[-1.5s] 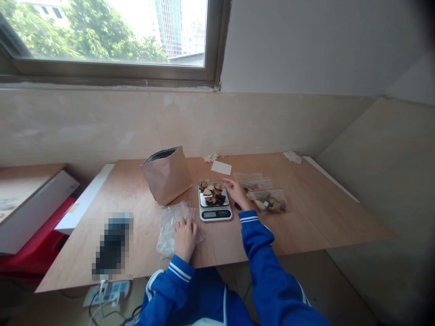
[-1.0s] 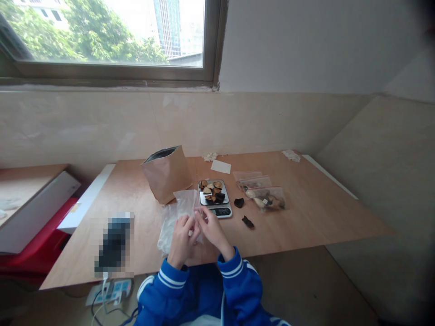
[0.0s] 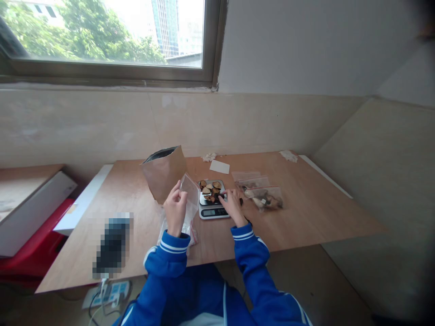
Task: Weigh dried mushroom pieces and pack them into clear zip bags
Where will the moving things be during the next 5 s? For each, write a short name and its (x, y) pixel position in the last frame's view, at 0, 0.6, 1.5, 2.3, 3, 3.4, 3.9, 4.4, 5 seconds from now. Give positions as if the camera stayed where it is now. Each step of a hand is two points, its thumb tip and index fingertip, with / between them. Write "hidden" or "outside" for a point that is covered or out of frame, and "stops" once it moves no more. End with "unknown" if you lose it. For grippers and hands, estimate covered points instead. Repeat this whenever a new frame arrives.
handful of dried mushroom pieces: (211, 192) (211, 192) (209, 185) (198, 192) (189, 197) stops
left hand: (185, 193)/(184, 204) (185, 189)/(189, 183) (187, 194)/(187, 183) (186, 195)/(188, 188) (181, 195)/(183, 188) (183, 196)/(188, 195) (184, 197)/(189, 194) (182, 197)/(186, 195) (181, 200)/(181, 190)
right hand: (220, 196)/(222, 195) (216, 182)/(215, 182) (207, 182)/(207, 181) unknown

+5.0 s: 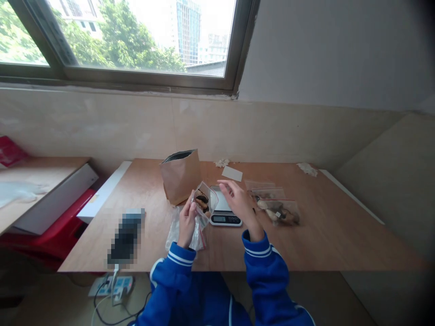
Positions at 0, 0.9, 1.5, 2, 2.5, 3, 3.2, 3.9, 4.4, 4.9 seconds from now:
clear zip bag: (202, 200) (209, 217) (205, 220) (212, 213) (211, 213) (199, 216) (197, 215) (193, 213) (195, 208) (198, 206)
handful of dried mushroom pieces: (202, 203) (211, 222) (208, 224) (215, 217) (215, 218) hidden hidden hidden hidden (200, 208)
left hand: (194, 202)/(195, 193) (187, 197)/(193, 201) (183, 199)/(186, 203) (191, 203)/(193, 203) (188, 201)/(190, 202) (192, 204)/(194, 204) (190, 203)/(193, 202) (183, 201)/(186, 199) (189, 198)/(191, 197) (187, 196)/(189, 198)
right hand: (221, 186)/(216, 183) (223, 203)/(214, 202) (222, 207)/(219, 213) (238, 200)/(228, 203) (237, 201)/(231, 204) (197, 202)/(192, 207) (199, 200)/(193, 207) (192, 198)/(191, 203) (198, 197)/(197, 200) (207, 195)/(203, 199)

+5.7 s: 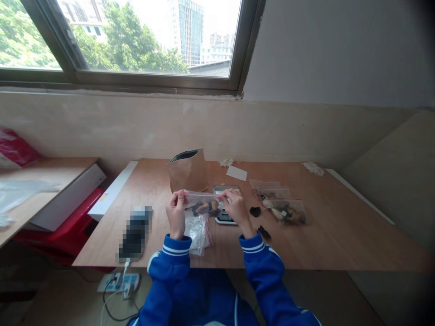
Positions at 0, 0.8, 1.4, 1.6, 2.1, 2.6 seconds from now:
brown paper pouch: (188, 172) (188, 172) (188, 172) (194, 175) (196, 184) (201, 190)
clear zip bag: (203, 205) (289, 212) (298, 224) stops
handful of dried mushroom pieces: (206, 208) (295, 218) (299, 227) (301, 230) stops
round dark mushroom piece: (255, 211) (255, 211) (255, 211) (255, 211) (241, 202) (229, 195)
left hand: (182, 192)/(186, 199) (193, 195)/(198, 199) (173, 155)/(171, 148) (179, 150)/(178, 144) (190, 175)/(189, 173) (192, 189)/(192, 188)
right hand: (220, 195)/(219, 200) (304, 192)/(303, 201) (283, 215)/(284, 208) (255, 222)/(251, 211) (253, 206)/(249, 203) (236, 202)/(233, 195)

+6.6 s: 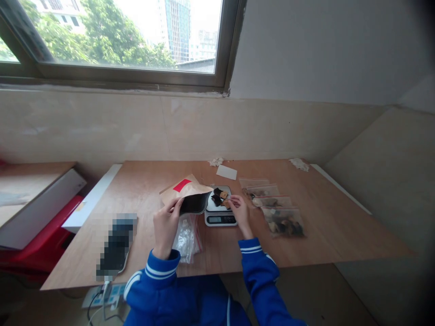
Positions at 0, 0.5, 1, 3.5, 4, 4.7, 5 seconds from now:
right hand: (230, 200)/(231, 198) (192, 210)/(181, 208) unknown

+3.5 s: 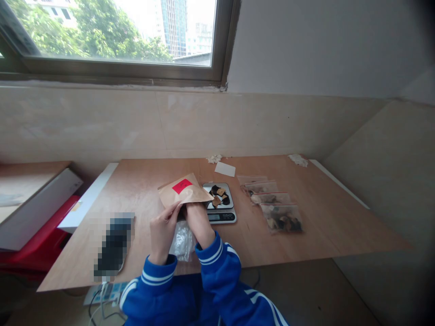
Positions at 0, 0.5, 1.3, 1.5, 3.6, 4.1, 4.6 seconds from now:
left hand: (179, 207)/(181, 203) (175, 201)/(177, 199) (174, 199)/(175, 197) (174, 195)/(175, 193) (190, 218)/(189, 224) (186, 213)/(184, 219) (182, 203)/(180, 205)
right hand: (186, 204)/(180, 197) (222, 203)/(221, 204) (231, 190)/(226, 188) (238, 198)/(232, 196) unknown

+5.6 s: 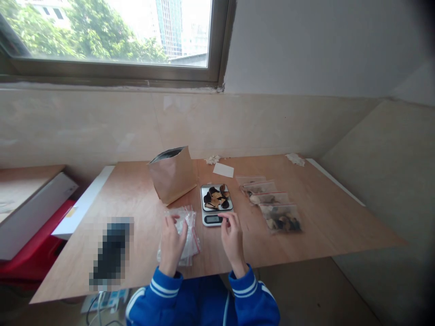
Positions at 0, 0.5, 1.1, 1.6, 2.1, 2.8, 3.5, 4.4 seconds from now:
clear zip bag: (182, 231) (179, 229) (193, 205) (195, 202) (197, 202) (202, 205) (196, 203) (201, 210)
handful of dried mushroom pieces: (217, 197) (217, 197) (217, 197) (217, 197) (217, 197) (205, 196) (196, 203) (199, 207)
left hand: (182, 220)/(177, 219) (192, 229)/(191, 235) (186, 200)/(183, 212) (189, 193)/(191, 199) (190, 194)/(192, 197) (193, 198)/(197, 196) (187, 198)/(191, 203) (190, 198)/(194, 198)
right hand: (224, 220)/(218, 218) (200, 234)/(196, 232) (219, 200)/(216, 196) (218, 203)/(219, 189) (227, 193)/(226, 194) (206, 179)/(203, 187) (208, 196)/(210, 191) (194, 183)/(196, 190)

